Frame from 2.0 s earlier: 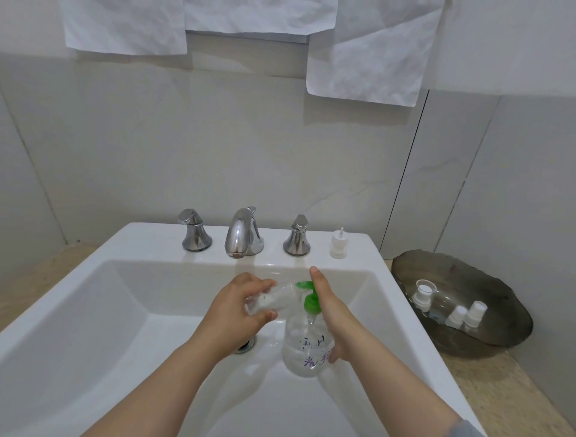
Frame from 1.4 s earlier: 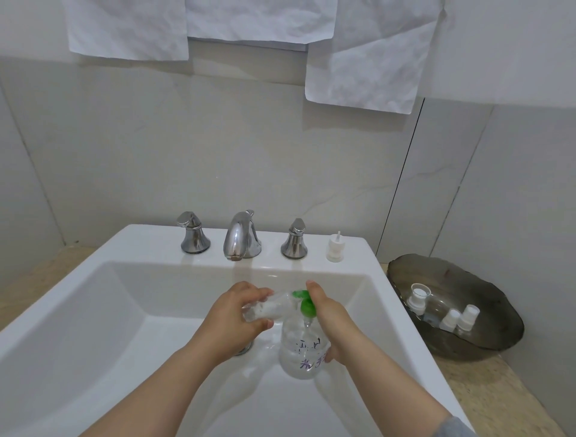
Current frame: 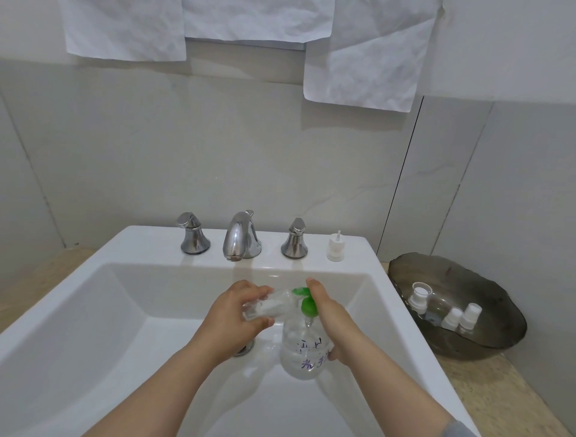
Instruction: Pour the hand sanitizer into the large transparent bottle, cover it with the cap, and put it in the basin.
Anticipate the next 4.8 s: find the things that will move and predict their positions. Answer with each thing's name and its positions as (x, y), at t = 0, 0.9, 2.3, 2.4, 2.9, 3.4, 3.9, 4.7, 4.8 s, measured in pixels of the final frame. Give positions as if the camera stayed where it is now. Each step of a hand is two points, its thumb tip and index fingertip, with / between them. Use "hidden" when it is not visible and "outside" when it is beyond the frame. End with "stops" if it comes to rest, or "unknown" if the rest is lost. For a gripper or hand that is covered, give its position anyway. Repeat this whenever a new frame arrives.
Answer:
right hand: (312, 278)/(306, 304) (307, 275)/(305, 299) (310, 277)/(307, 300) (309, 278)/(307, 301) (309, 279)/(304, 303) (311, 276)/(309, 293) (309, 280)/(301, 300) (312, 275)/(311, 297) (310, 275)/(310, 298)

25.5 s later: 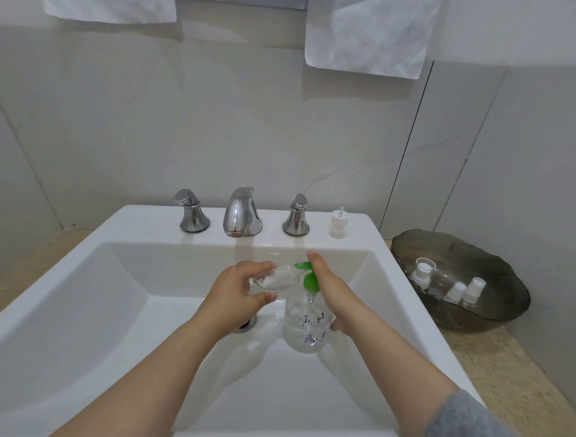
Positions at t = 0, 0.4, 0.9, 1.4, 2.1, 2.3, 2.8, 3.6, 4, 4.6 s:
right hand: (311, 252)/(307, 273) (312, 254)/(308, 277) (311, 254)/(305, 280) (312, 247)/(306, 272) (310, 259)/(299, 279) (310, 263)/(302, 278) (307, 267)/(298, 285) (307, 264)/(299, 282) (308, 268)/(303, 286) (311, 263)/(306, 283)

